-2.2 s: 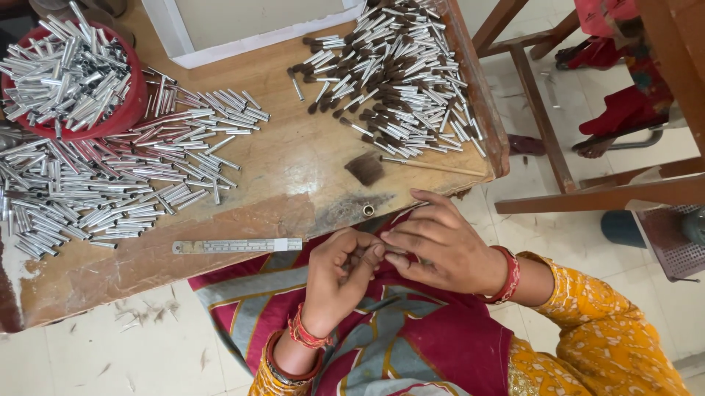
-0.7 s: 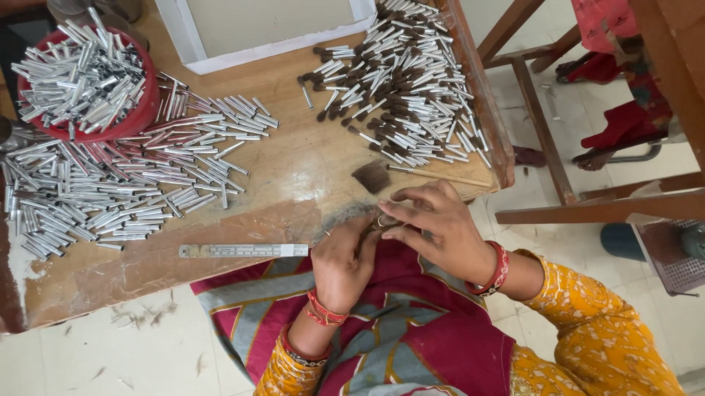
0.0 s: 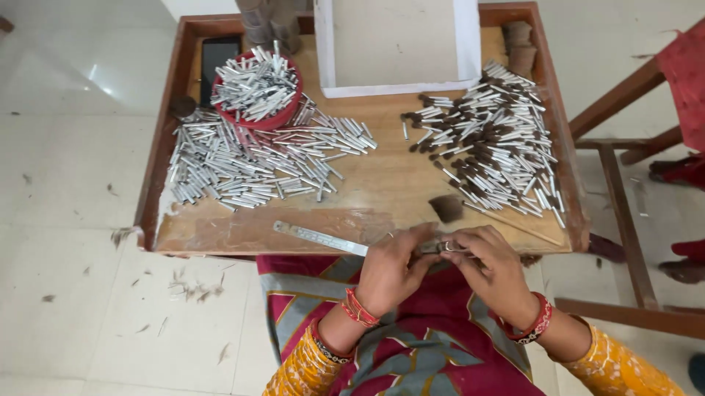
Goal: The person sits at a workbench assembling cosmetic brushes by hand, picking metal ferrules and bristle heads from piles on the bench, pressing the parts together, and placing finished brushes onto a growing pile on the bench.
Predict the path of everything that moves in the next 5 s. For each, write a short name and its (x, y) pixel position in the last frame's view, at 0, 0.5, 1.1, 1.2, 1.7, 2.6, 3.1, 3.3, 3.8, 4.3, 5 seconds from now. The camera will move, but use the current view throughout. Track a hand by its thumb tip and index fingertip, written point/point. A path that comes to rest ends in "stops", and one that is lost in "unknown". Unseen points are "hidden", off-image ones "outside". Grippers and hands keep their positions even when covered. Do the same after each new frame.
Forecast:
small brass shaping cup: (447, 246) (438, 240) (439, 235) (442, 233) (447, 235) stops
small tuft of brown bristles: hidden hidden hidden hidden (457, 243) (468, 246) (470, 242) (468, 241) (456, 261) (456, 273) (440, 282)
left hand: (427, 254)/(426, 222) (317, 202)/(309, 202) (431, 257)/(417, 242) (441, 258)/(427, 237) (451, 245)/(440, 226) (451, 246)/(442, 233) (444, 249)/(443, 236) (446, 249)/(443, 236) (438, 263)/(452, 270) (442, 275)/(446, 276) (437, 284)/(440, 281)
right hand: (449, 257)/(447, 239) (444, 248)/(444, 234) (449, 244)/(445, 227) (457, 244)/(455, 227) (457, 249)/(450, 228) (462, 253)/(456, 232) (453, 247)/(447, 232) (453, 245)/(450, 237) (465, 270)/(461, 263) (473, 275)/(466, 267) (457, 293)/(446, 277)

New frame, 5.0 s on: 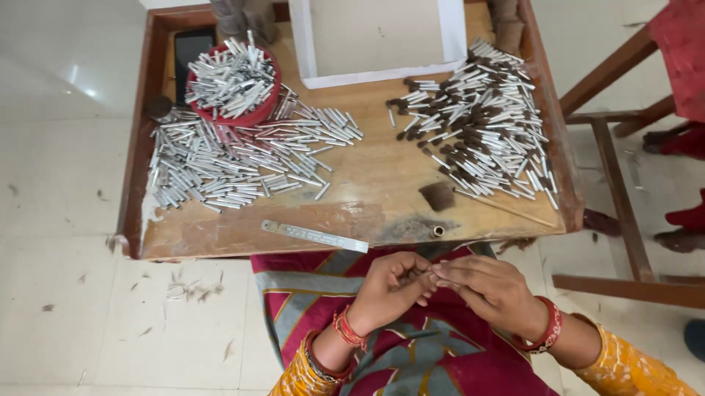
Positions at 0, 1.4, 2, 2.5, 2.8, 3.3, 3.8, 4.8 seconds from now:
silver metal ferrule: hidden (434, 269) (431, 265) (430, 263) (430, 266) (429, 262) (435, 266) (426, 252)
small tuft of brown bristles: (434, 275) (442, 271) (441, 267) (440, 266) hidden hidden hidden (452, 252)
left hand: (432, 276)/(435, 273) (424, 261)/(421, 258) (425, 260)/(421, 256) (422, 259)/(419, 256) (424, 260)/(419, 256) (426, 263)/(420, 254) (427, 265)/(424, 259) (426, 257)/(426, 246)
right hand: (452, 285)/(440, 269) (458, 276)/(452, 266) (449, 275)/(446, 263) (450, 275)/(443, 258) (448, 278)/(440, 259) (452, 278)/(445, 256) (454, 280)/(448, 264) (474, 252)/(480, 232)

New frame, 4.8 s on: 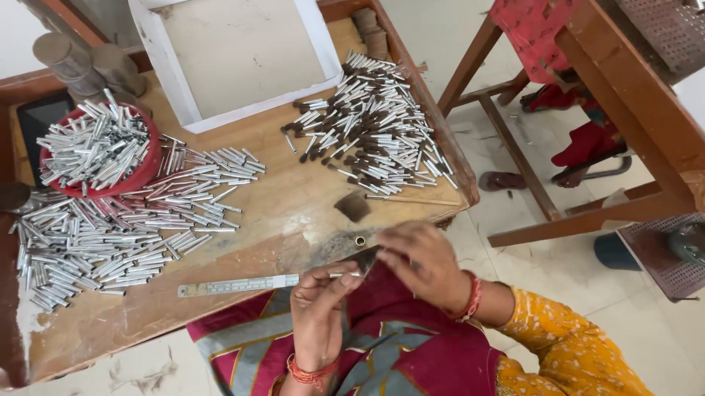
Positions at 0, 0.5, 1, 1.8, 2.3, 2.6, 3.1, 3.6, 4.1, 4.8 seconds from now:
thin wooden stick: (414, 200) (407, 263) (394, 270) (408, 208) stops
silver metal ferrule: (344, 275) (310, 266) (329, 270) (339, 266) (347, 273) (349, 275) (346, 279) (311, 286) (297, 285) (350, 195)
small tuft of brown bristles: (367, 267) hidden hidden (348, 262) (352, 267) (352, 269) (321, 280) (291, 290) (278, 290) (333, 189)
left hand: (345, 280)/(342, 269) (313, 269)/(311, 262) (334, 274)/(326, 269) (351, 276)/(343, 269) (360, 280)/(354, 272) (362, 283)/(355, 273) (356, 299)/(347, 291) (298, 301)/(282, 296) (276, 298)/(262, 283) (289, 267)/(279, 254)
right hand: (383, 261)/(381, 242) (409, 269)/(384, 259) (399, 277)/(370, 265) (363, 264)/(357, 250) (358, 267)/(360, 262) (359, 269)/(361, 264) (356, 284)/(361, 279) (329, 291)/(315, 282) (317, 292)/(302, 285) (369, 196)/(362, 184)

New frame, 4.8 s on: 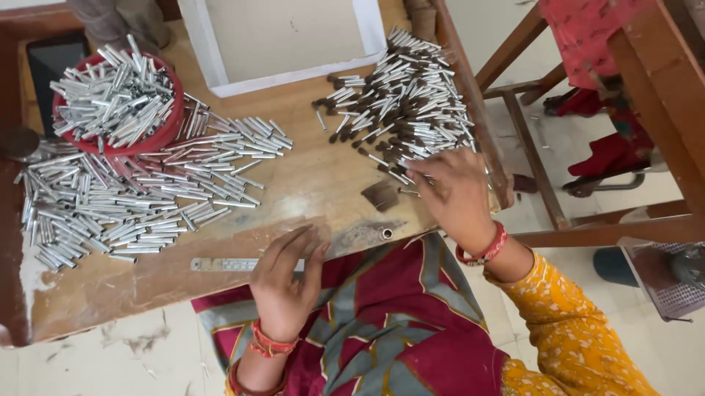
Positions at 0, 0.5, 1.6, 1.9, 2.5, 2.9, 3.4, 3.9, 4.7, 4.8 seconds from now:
silver metal ferrule: (399, 177) (386, 152) stops
small tuft of brown bristles: (382, 168) (372, 142) stops
small tuft of brown bristles: hidden hidden hidden hidden (380, 253) (396, 264) (400, 262) (403, 227) (407, 232) (408, 232)
left hand: (321, 245)/(313, 230) (390, 198)/(390, 183) (395, 207)/(390, 181) (384, 195)/(376, 170) (388, 259)/(384, 243) (394, 262)/(394, 262) (401, 264)/(403, 264) (387, 236)/(387, 219) (387, 242)/(382, 219) (388, 243)/(378, 215)
right hand: (414, 180)/(409, 166) (430, 223)/(408, 213) (413, 234)/(414, 228) (412, 234)/(410, 223) (411, 255)/(408, 242) (414, 273)/(411, 259) (422, 268)/(413, 261) (416, 227)/(410, 223) (405, 247)/(397, 217) (405, 249)/(396, 221)

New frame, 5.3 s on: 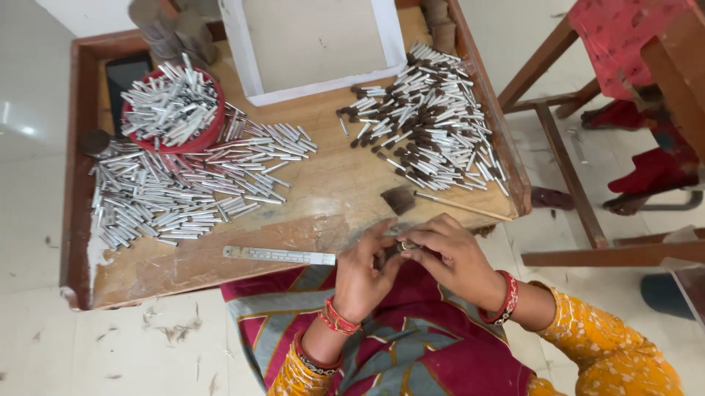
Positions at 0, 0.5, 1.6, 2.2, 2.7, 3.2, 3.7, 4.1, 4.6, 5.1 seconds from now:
small tuft of brown bristles: (418, 249) (413, 236) (414, 243) (414, 243) (420, 237) (419, 235) (412, 260) (414, 266) (415, 279) (398, 275)
left hand: (399, 256)/(389, 220) (301, 177)/(302, 172) (389, 252)/(378, 237) (400, 242)/(390, 230) (392, 247)/(389, 231) (398, 250)/(389, 235) (398, 265)/(411, 267) (401, 272)/(407, 273) (401, 279)/(402, 278) (385, 276)/(393, 273)
right hand: (413, 256)/(404, 236) (407, 244)/(402, 229) (404, 246)/(397, 230) (410, 247)/(400, 230) (403, 249)/(395, 225) (404, 236)/(401, 230) (422, 265)/(418, 256) (426, 267)/(419, 259) (416, 288)/(404, 266) (416, 280)/(403, 269)

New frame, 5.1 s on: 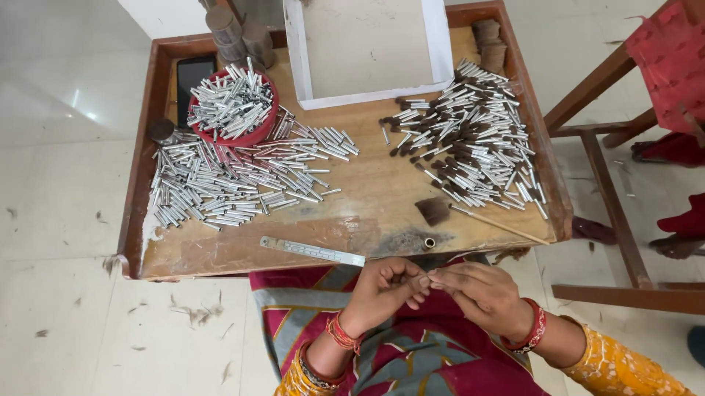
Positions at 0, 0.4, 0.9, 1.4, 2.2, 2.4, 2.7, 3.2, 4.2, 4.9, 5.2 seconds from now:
thin wooden stick: (499, 224) (499, 224) (499, 224) (499, 224) (499, 224) (499, 224) (499, 224) (499, 224) (499, 224) (497, 218) (506, 239)
silver metal ferrule: hidden hidden (427, 280) (429, 284) (422, 275) (424, 277) (423, 278) (419, 276) (422, 275) (402, 255) (384, 244)
left hand: (416, 279)/(424, 277) (335, 200)/(330, 197) (416, 275)/(418, 269) (420, 278)/(416, 273) (414, 273)/(409, 267) (416, 275)/(411, 270) (416, 275)/(410, 269) (410, 275)/(405, 267) (413, 276)/(409, 271) (406, 259)/(407, 250) (384, 248)/(385, 239)
right hand: (447, 286)/(436, 273) (453, 282)/(441, 269) (450, 285)/(444, 275) (445, 288)/(443, 277) (440, 283)/(432, 269) (439, 283)/(430, 265) (439, 286)/(429, 267) (433, 297)/(432, 248) (433, 302)/(432, 266) (479, 235)/(478, 214) (497, 247)/(488, 229)

